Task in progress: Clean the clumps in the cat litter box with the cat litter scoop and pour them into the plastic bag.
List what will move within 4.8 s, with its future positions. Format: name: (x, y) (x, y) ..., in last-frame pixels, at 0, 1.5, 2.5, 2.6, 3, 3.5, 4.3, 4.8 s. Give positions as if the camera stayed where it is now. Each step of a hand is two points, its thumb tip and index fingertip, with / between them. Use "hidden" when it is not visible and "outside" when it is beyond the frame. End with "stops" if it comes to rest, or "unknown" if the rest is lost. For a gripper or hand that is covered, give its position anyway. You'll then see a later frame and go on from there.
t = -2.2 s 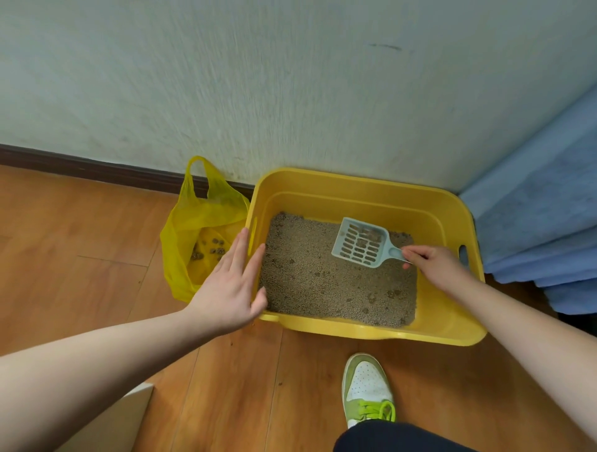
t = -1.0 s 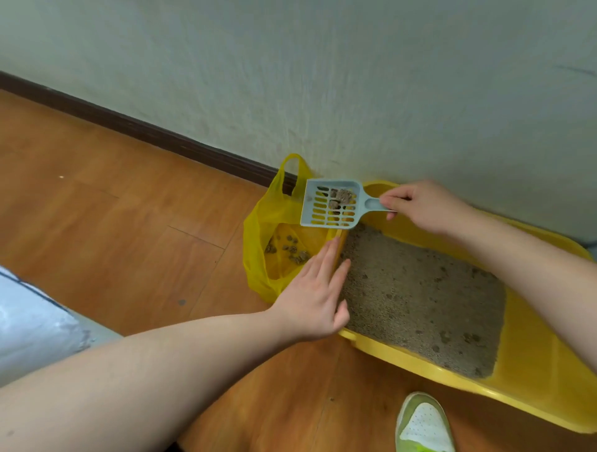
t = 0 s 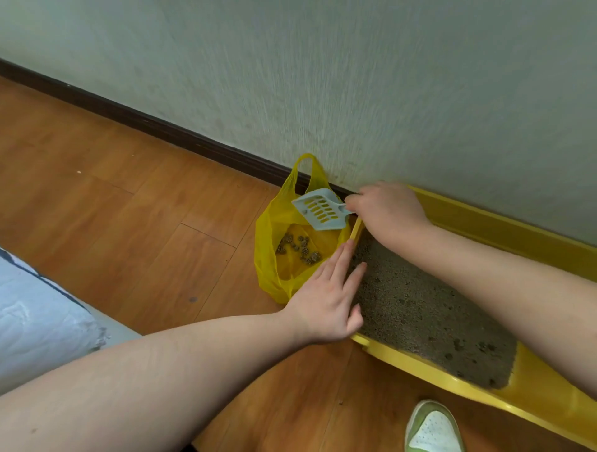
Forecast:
light blue slotted litter scoop: (331, 210) (500, 348) (390, 311) (390, 310) (424, 303) (451, 304) (441, 252) (357, 207)
left hand: (357, 306)/(357, 264) (364, 314)/(371, 288) (359, 308)/(359, 274) (360, 308)/(360, 273) (361, 306)/(362, 272) (361, 303)/(363, 267) (360, 304)/(356, 265) (358, 307)/(355, 270)
right hand: (349, 204)/(353, 206) (525, 338)/(522, 339) (411, 309)/(405, 311) (412, 310)/(404, 312) (457, 311)/(447, 307) (486, 321)/(475, 315) (476, 267)/(464, 275) (387, 202)/(380, 216)

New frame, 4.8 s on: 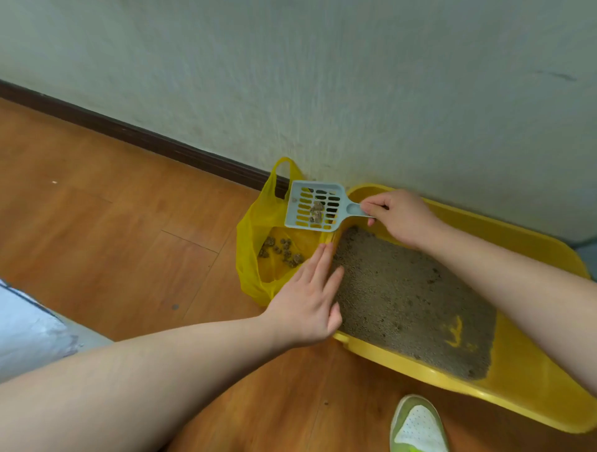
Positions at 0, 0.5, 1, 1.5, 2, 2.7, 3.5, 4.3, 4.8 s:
light blue slotted litter scoop: (333, 207) (314, 207) (318, 204) (316, 210) (438, 242) (513, 284) (507, 287) (457, 280) (410, 261)
right hand: (362, 201)/(355, 215) (338, 203)/(339, 200) (355, 210)/(349, 206) (356, 215)/(345, 206) (476, 257)/(465, 246) (539, 283)/(544, 297) (536, 279)/(535, 283) (485, 285)/(480, 285) (431, 262)/(428, 263)

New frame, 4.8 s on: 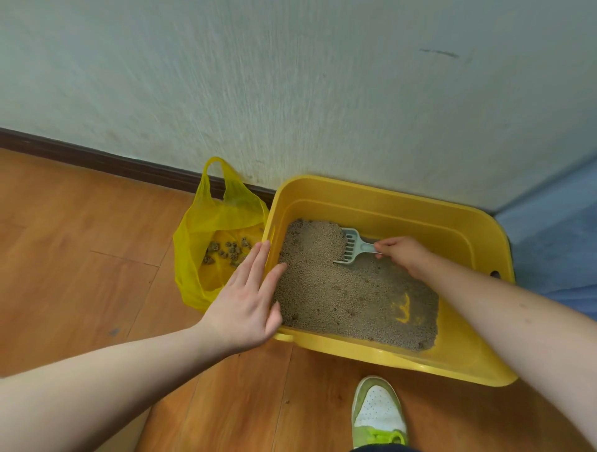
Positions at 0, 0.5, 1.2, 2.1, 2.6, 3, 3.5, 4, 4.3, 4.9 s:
light blue slotted litter scoop: (354, 246) (328, 240) (326, 244) (344, 241) (297, 208) (256, 199) (242, 203) (252, 192) (343, 207) (395, 299)
right hand: (373, 245)/(371, 246) (346, 235)/(344, 236) (352, 245)/(346, 247) (376, 247)/(368, 244) (337, 210)/(329, 208) (285, 188)/(279, 189) (271, 203)/(270, 196) (287, 192)/(283, 184) (382, 208)/(375, 202) (418, 291)/(415, 289)

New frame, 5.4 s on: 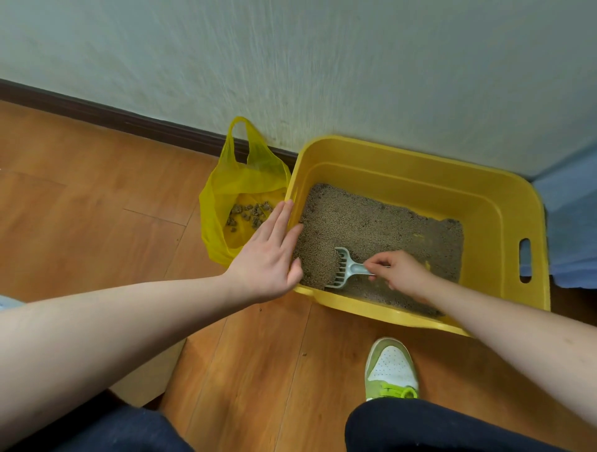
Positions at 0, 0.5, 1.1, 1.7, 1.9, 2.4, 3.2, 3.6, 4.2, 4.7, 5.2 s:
light blue slotted litter scoop: (349, 267) (339, 263) (358, 255) (370, 224) (365, 201) (294, 156) (265, 176) (311, 145) (383, 231) (355, 229) (359, 229)
left hand: (299, 259)/(295, 226) (295, 254)/(296, 224) (293, 254)/(294, 223) (295, 254)/(294, 222) (295, 254)/(294, 222) (293, 257)/(291, 225) (294, 257)/(292, 224) (294, 257)/(293, 224) (294, 257)/(293, 225) (298, 254)/(295, 224) (267, 228)/(278, 206)
right hand: (367, 264)/(362, 268) (364, 263)/(357, 264) (389, 256)/(381, 257) (405, 230)/(396, 227) (403, 210)/(393, 206) (330, 157)/(321, 156) (303, 181)/(292, 174) (350, 157)/(344, 147) (404, 225)/(402, 232) (368, 224)/(368, 229) (346, 164)/(340, 173)

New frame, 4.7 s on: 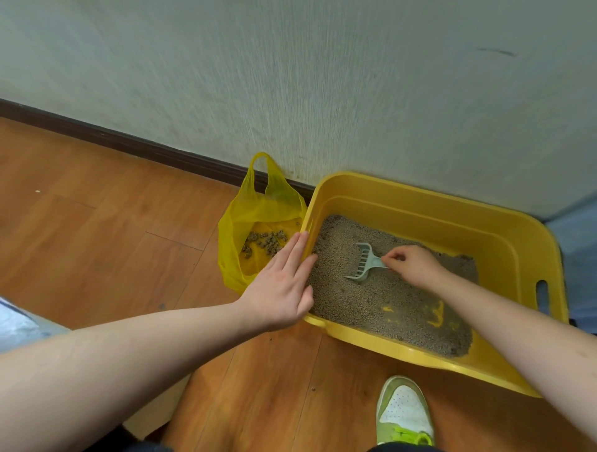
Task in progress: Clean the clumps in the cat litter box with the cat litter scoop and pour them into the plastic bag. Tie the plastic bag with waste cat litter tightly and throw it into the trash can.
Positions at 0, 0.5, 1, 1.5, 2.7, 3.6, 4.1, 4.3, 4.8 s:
yellow plastic bag: (260, 229) (260, 229) (260, 229) (258, 230) (180, 121) hidden hidden hidden hidden
left hand: (312, 285)/(311, 255) (283, 258)/(295, 237) (272, 307)/(285, 275) (258, 306)/(265, 279) (177, 156)/(147, 161) unknown
right hand: (381, 258)/(381, 262) (362, 200)/(355, 208) (276, 185)/(269, 174) (269, 172)/(255, 162) (218, 82)/(229, 104) unknown

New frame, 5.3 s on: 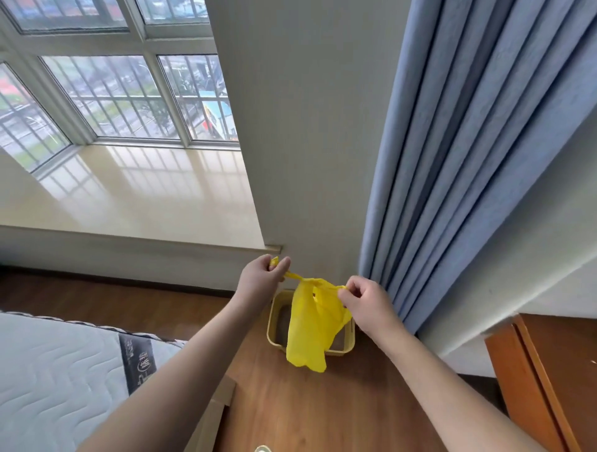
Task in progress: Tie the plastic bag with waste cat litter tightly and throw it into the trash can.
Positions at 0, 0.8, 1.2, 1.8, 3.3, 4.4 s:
yellow plastic bag: (315, 322) (324, 346) (343, 380) outside hidden hidden
left hand: (287, 258)/(279, 275) (284, 287)/(286, 301) (327, 338)/(347, 333) outside unknown
right hand: (338, 291)/(350, 303) (380, 313)/(369, 322) (367, 353)/(351, 333) outside unknown

